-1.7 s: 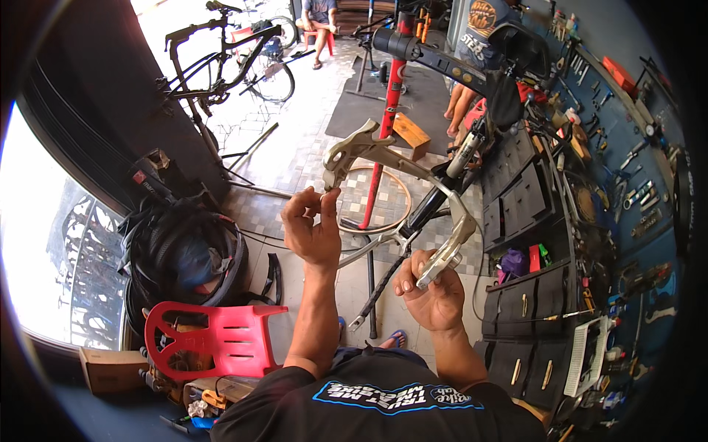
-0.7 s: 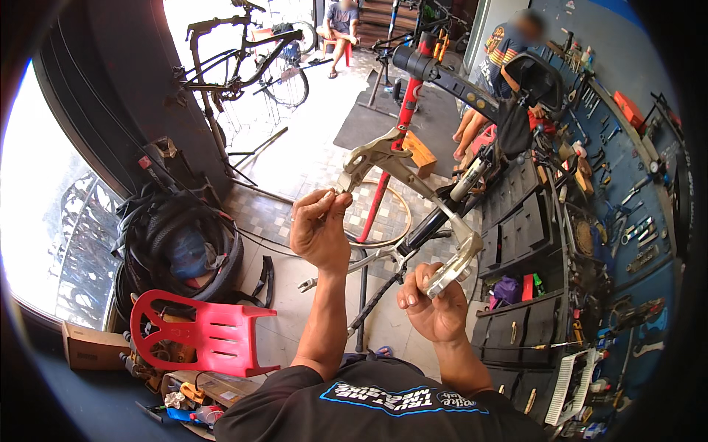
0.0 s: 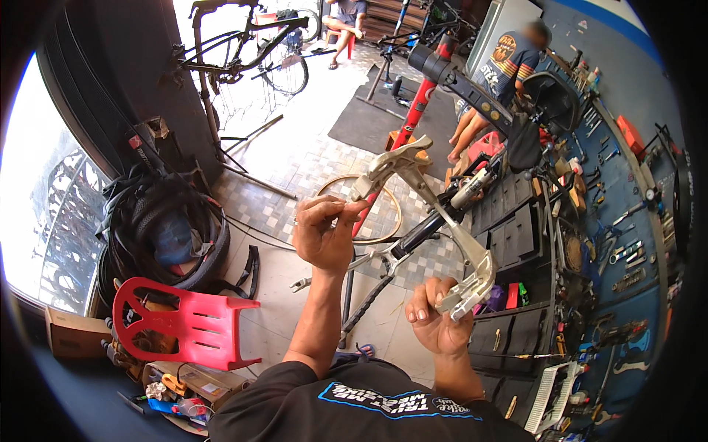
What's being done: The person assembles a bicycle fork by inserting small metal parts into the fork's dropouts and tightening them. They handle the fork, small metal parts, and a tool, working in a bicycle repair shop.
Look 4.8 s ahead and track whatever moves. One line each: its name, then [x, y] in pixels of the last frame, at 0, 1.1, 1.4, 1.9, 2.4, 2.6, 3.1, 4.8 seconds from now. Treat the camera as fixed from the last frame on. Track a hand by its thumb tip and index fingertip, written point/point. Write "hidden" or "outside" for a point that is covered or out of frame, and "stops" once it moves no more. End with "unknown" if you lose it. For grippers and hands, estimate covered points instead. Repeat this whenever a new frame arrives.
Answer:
silver bicycle fork (rear stay assembly): [429, 203] [437, 218] [436, 223] [420, 234] [394, 258] [386, 265] [379, 266] [378, 282]
left hand: [359, 204]/[337, 205] [365, 202]/[353, 189] [357, 206]/[346, 197] [333, 235]/[328, 225] [305, 265]/[335, 244] [290, 245]/[326, 250] [294, 234]/[319, 250] [305, 270]/[304, 296]
right hand: [457, 317]/[439, 299] [455, 316]/[447, 306] [443, 323]/[436, 313] [416, 342]/[401, 327] [390, 353]/[378, 337] [380, 353]/[371, 335] [373, 356]/[366, 334] [364, 354]/[358, 348]

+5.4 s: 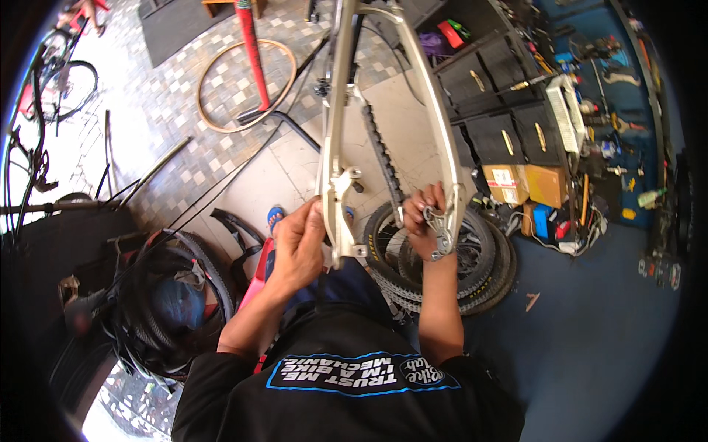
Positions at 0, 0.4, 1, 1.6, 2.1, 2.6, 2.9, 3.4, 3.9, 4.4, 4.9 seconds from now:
silver bicycle fork (rear stay assembly): [385, 127] [379, 122] [398, 121] [399, 138] [399, 138] [399, 138] [399, 138] [399, 138] [370, 119] [413, 101] [425, 93]
small metal washer: hidden hidden hidden hidden [310, 149] [300, 207] [282, 250] [329, 248] [341, 243] [338, 213] [332, 183]
left hand: [312, 203]/[340, 217] [326, 206]/[332, 219] [289, 186]/[304, 186] [282, 255]/[276, 250] [274, 247]/[267, 243] [282, 249]/[275, 248] [268, 243]/[266, 241] [304, 196]/[321, 187] [289, 204]/[325, 201] [322, 179]/[363, 159] [329, 166]/[367, 145]
right hand: [442, 186]/[433, 204] [461, 194]/[430, 193] [477, 206]/[445, 200] [309, 195]/[314, 196] [306, 151]/[311, 148] [293, 206]/[300, 208] [281, 248]/[288, 251] [327, 250]/[334, 249] [338, 245]/[346, 245] [333, 220]/[350, 223] [331, 190]/[353, 207]

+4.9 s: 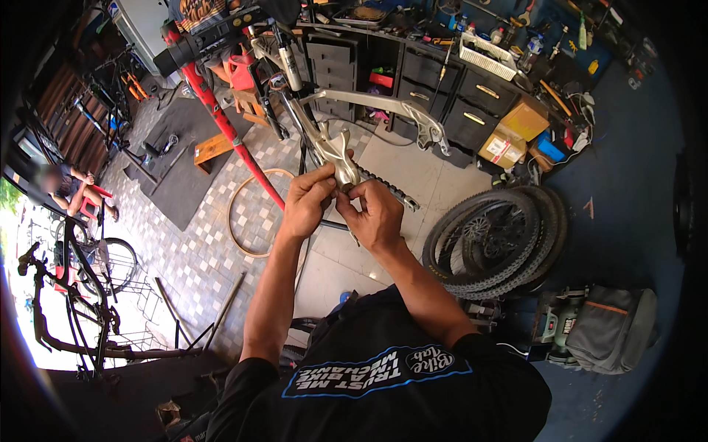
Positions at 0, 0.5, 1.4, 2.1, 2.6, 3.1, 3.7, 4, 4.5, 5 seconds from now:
silver bicycle fork (rear stay assembly): [360, 124] [358, 122] [358, 119] [361, 121] [363, 122] [366, 122] [364, 125] [362, 129] [363, 149] [360, 145]
small metal washer: hidden hidden [412, 200] [418, 159] [428, 147] [428, 147] [427, 151] hidden hidden hidden
left hand: [330, 184]/[344, 164] [324, 183]/[339, 171] [331, 182]/[347, 179] unknown
right hand: [339, 196]/[354, 196] [338, 191]/[354, 187] [419, 197]/[412, 187] [419, 164]/[421, 161] [423, 151]/[433, 151] [421, 150]/[437, 144] [419, 151]/[423, 158] [420, 160]/[426, 159] [424, 179]/[428, 180] [420, 182]/[421, 179]

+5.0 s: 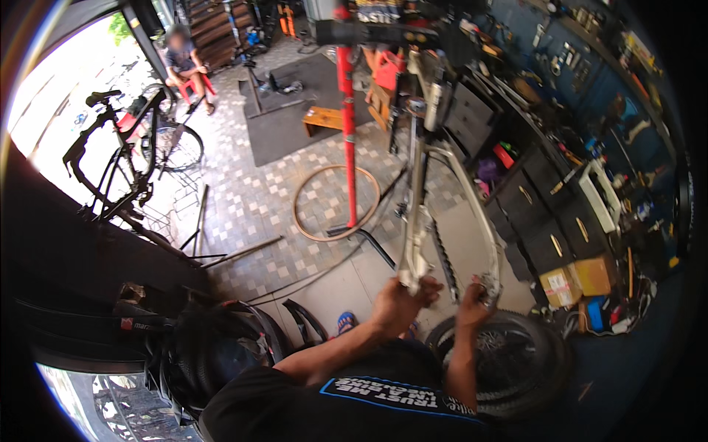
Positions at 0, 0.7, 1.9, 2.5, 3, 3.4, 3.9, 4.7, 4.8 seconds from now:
silver bicycle fork (rear stay assembly): [448, 215] [434, 218] [446, 226] [441, 223] [442, 224] [436, 227] [469, 215] [459, 218] [459, 218]
left hand: [398, 274]/[423, 273] [388, 276]/[402, 270] [406, 278]/[416, 275] [405, 270]/[414, 272] [397, 262]/[403, 268] [356, 279]/[363, 284] [332, 313]/[328, 311] [325, 297]/[323, 298] [327, 296]/[326, 296]
right hand: [474, 282]/[476, 280] [467, 287]/[481, 282] [499, 270]/[483, 271] [494, 275]/[479, 275] [488, 271]/[476, 277] [478, 277]/[467, 284] [479, 315]/[474, 318] [435, 337]/[435, 343] [432, 338]/[431, 343]

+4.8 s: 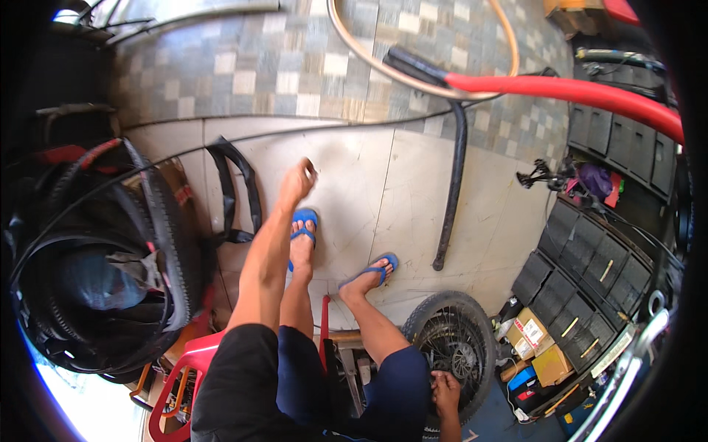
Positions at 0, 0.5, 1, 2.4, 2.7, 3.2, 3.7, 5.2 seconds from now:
small metal washer: [312, 168] [426, 404] hidden [622, 393] hidden [648, 348] hidden hidden
left hand: [321, 175]/[317, 173] [427, 407]/[411, 412] unknown
right hand: [441, 376]/[433, 379] [439, 399]/[446, 390] [512, 390]/[514, 389] [631, 369]/[635, 368] [619, 349]/[627, 343] [614, 342]/[618, 332] [617, 349]/[622, 342] unknown

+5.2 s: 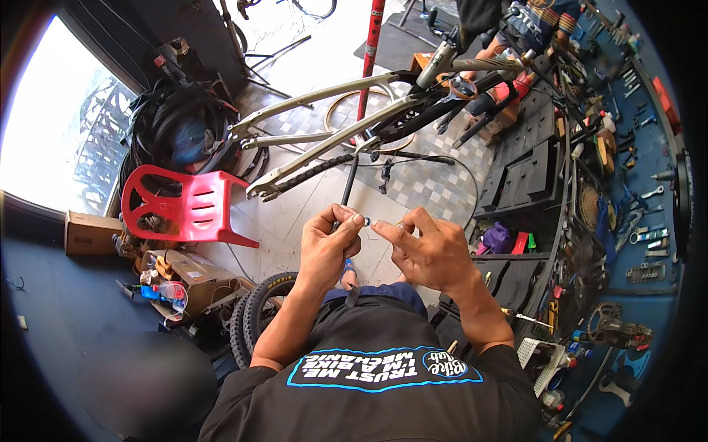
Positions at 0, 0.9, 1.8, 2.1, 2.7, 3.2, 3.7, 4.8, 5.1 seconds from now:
small metal washer: [366, 221] [301, 222] [298, 210] [306, 202] [281, 194] [277, 197] [273, 202] [280, 257] [287, 248]
left hand: [357, 217]/[352, 223] [294, 218]/[296, 224] [292, 212]/[296, 213] [298, 212]/[303, 211] [256, 222]/[248, 220] [259, 219]/[246, 218] [256, 220]/[245, 217] [269, 248]/[284, 234] [279, 250]/[287, 242]
right hand: [399, 248]/[374, 224] [327, 224]/[325, 199] [303, 212]/[311, 190] [311, 201]/[317, 185] [291, 195]/[283, 172] [291, 203]/[275, 178] [295, 207]/[272, 184] [291, 265]/[274, 238] [290, 254]/[286, 227]

